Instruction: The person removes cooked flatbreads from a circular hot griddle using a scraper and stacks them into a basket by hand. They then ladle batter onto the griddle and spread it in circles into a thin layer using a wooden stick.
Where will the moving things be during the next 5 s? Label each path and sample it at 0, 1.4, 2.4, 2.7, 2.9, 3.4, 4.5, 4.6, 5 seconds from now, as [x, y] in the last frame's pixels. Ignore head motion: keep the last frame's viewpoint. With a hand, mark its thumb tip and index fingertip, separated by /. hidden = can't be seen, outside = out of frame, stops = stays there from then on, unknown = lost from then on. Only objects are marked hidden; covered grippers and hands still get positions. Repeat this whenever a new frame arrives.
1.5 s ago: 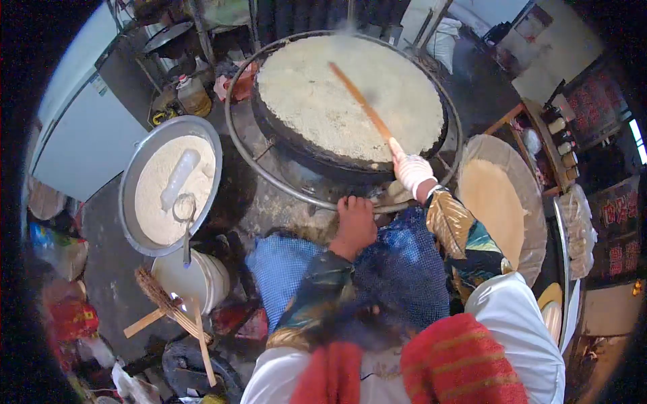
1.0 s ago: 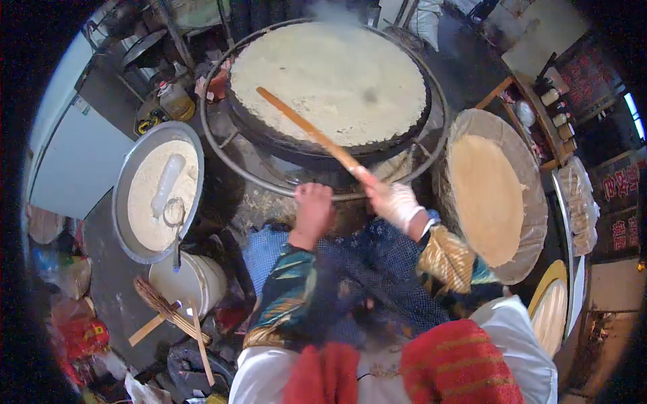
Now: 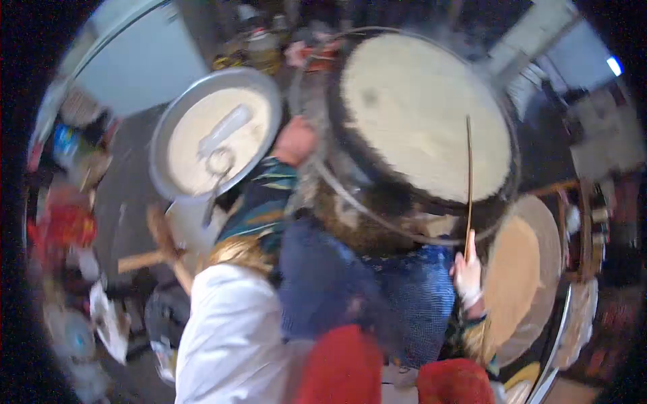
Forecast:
left hand: [307, 138]/[307, 138] [259, 360]/[261, 358] [277, 398]/[283, 402] [363, 363]/[354, 377] [396, 355]/[390, 371] [428, 363]/[424, 367] outside outside [231, 337]/[231, 332]
right hand: [460, 256]/[473, 231] outside/[394, 397] [433, 400]/[420, 395] [412, 375]/[408, 359] [425, 381]/[408, 374] outside [432, 366]/[424, 367] [431, 364]/[423, 365] [359, 295]/[354, 295]

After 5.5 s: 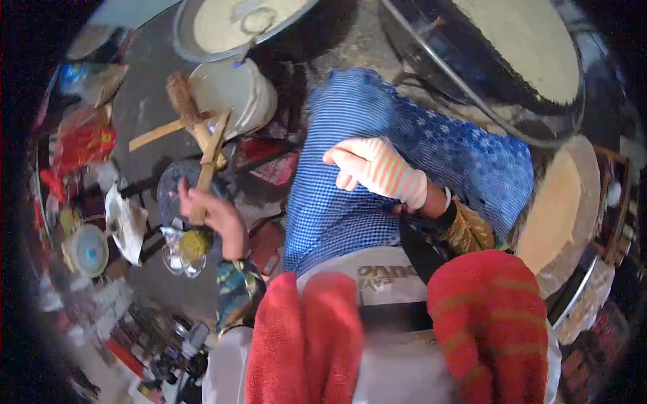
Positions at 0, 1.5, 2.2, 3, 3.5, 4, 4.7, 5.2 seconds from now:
long flat wooden stick: [209, 167] [520, 55] [558, 131] [425, 22] [554, 93] [455, 44] [467, 30] [556, 109]
left hand: [196, 186]/[190, 180] [520, 45]/[523, 29] [561, 121]/[573, 111] [415, 10]/outside [553, 86]/[557, 76] [448, 31]/[465, 0] [461, 13]/outside [559, 103]/[565, 88]
right hand: [333, 160]/[326, 164] [545, 146]/[535, 128] [549, 199]/[546, 187] [483, 126]/[488, 100] [559, 176]/[553, 157] [489, 160]/[497, 131] [504, 127]/[501, 105] [557, 183]/[553, 167]

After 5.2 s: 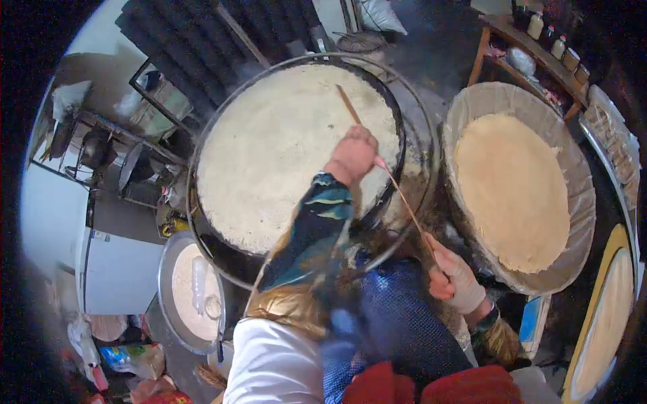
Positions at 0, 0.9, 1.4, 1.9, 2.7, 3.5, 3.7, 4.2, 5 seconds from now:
long flat wooden stick: [387, 172] [382, 204] [338, 182] [272, 232] [310, 247] [327, 176] [292, 182] [271, 265] [288, 206]
left hand: [382, 163]/[371, 141] [363, 235]/[347, 190] [314, 183]/[302, 163] [233, 283]/[208, 263] [339, 334]/[311, 315] [311, 173]/[300, 159] [269, 180]/[260, 169] [255, 272]/[230, 247] [269, 216]/[252, 192]
right hand: [437, 256]/[428, 237] [412, 338]/[411, 314] [371, 270]/[361, 253] [328, 312]/[319, 289] [392, 351]/[382, 328] [374, 242]/[359, 229] [328, 241]/[319, 230] [325, 315]/[314, 295] [320, 275]/[314, 256]

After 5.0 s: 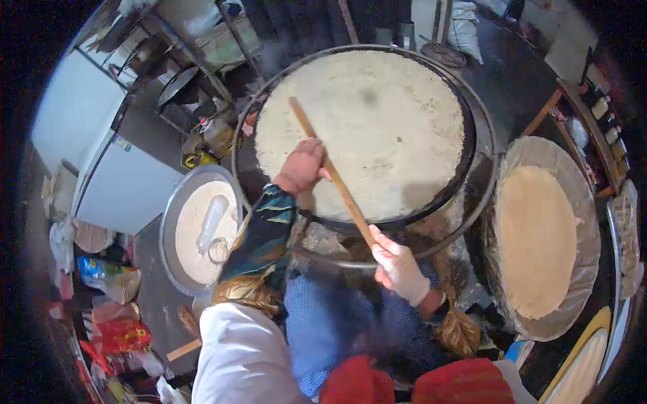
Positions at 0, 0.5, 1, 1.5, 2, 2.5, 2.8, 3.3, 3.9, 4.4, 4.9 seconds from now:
long flat wooden stick: [336, 177] [274, 290] [257, 320] [242, 347] [230, 370] stops
large thin flatbread: [360, 134] [360, 134] [360, 134] [360, 134] [360, 134] [360, 134] [360, 134] [353, 126] [351, 127] [358, 122] [363, 116]
blue scraper: [517, 351] [517, 351] [517, 351] [513, 353] [519, 326] [370, 228] [351, 219] [350, 212] [347, 210] [343, 203] [327, 189]
left hand: [330, 177]/[320, 148] [329, 330]/[322, 324] [340, 356]/[341, 346] [409, 348]/[414, 338] [374, 324]/[377, 314] [214, 218]/[212, 200] [240, 185]/[241, 177] [366, 274]/[363, 268] [296, 287]/[277, 276] [310, 288]/[292, 277] [312, 300]/[296, 289]
right hand: [376, 249]/[372, 230] [339, 346]/[323, 331] [331, 393]/[335, 361] [495, 364]/[519, 365] [501, 342]/[508, 328] [381, 226]/[379, 217] [365, 213]/[364, 206] [365, 206]/[363, 202] [360, 202]/[362, 202] [359, 197]/[362, 198] [345, 195]/[345, 190]

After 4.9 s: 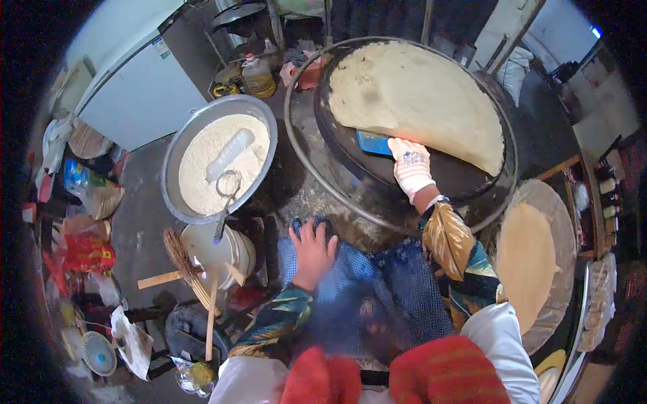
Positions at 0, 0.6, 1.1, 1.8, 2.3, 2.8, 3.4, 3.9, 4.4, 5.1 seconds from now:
large thin flatbread: [417, 101] [437, 123] [442, 131] [459, 138] [459, 150] [469, 160] [456, 185] [522, 195] [517, 197] [506, 221]
blue scraper: [377, 143] [385, 150] [390, 152] [398, 149] [400, 152] [406, 149] [486, 330] outside outside outside
left hand: [335, 238]/[322, 224] [339, 259]/[330, 242] [294, 144]/[304, 123] [375, 318]/[372, 303] [337, 315]/[327, 299] [330, 330]/[322, 314] [323, 336]/[315, 320] [363, 361]/[353, 338] [449, 202]/[430, 160] [459, 258]/[459, 232]
right hand: [396, 150]/[394, 148] [406, 158]/[400, 152] [405, 160]/[402, 156] [409, 163]/[407, 157] [407, 163]/[406, 160] [415, 159]/[416, 154] [452, 204]/[454, 189] outside outside [534, 303]/[511, 294]

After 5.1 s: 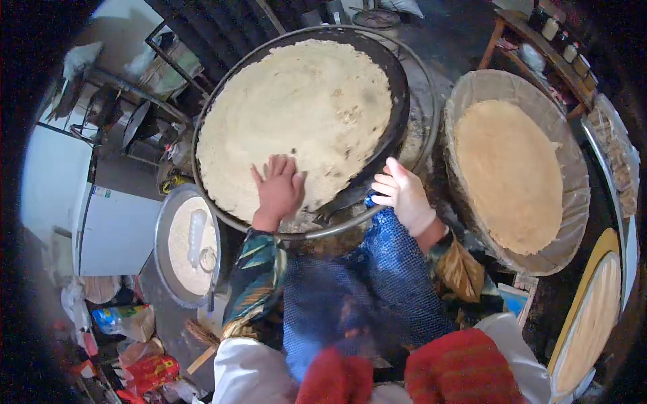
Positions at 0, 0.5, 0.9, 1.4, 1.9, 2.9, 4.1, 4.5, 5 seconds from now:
curved wooden spreading stick: [240, 323] [240, 323] [240, 323] [240, 323] [240, 323] [240, 323] [282, 287] [298, 195] [319, 199]
large thin flatbread: [293, 129] [309, 132] [384, 133] [533, 113] [515, 174] [463, 187] stops
metal ladle: [209, 275] [209, 275] [209, 275] [209, 275] [209, 275] [209, 275] [209, 275] [204, 270] [191, 223]
left hand: [300, 176]/[292, 159] [317, 166]/[309, 144] [338, 220]/[335, 191] [307, 285]/[305, 269] [294, 289]/[288, 275] [242, 350]/[227, 344] [193, 332]/[175, 323] [197, 279]/[204, 280] [191, 253]/[184, 243]
right hand: [393, 161]/[385, 170] [397, 137]/[388, 141] [504, 107]/[497, 108] [533, 77]/[543, 85] [478, 199]/[480, 200] outside [311, 300]/[312, 294] [299, 293]/[299, 296] [315, 277]/[313, 293]

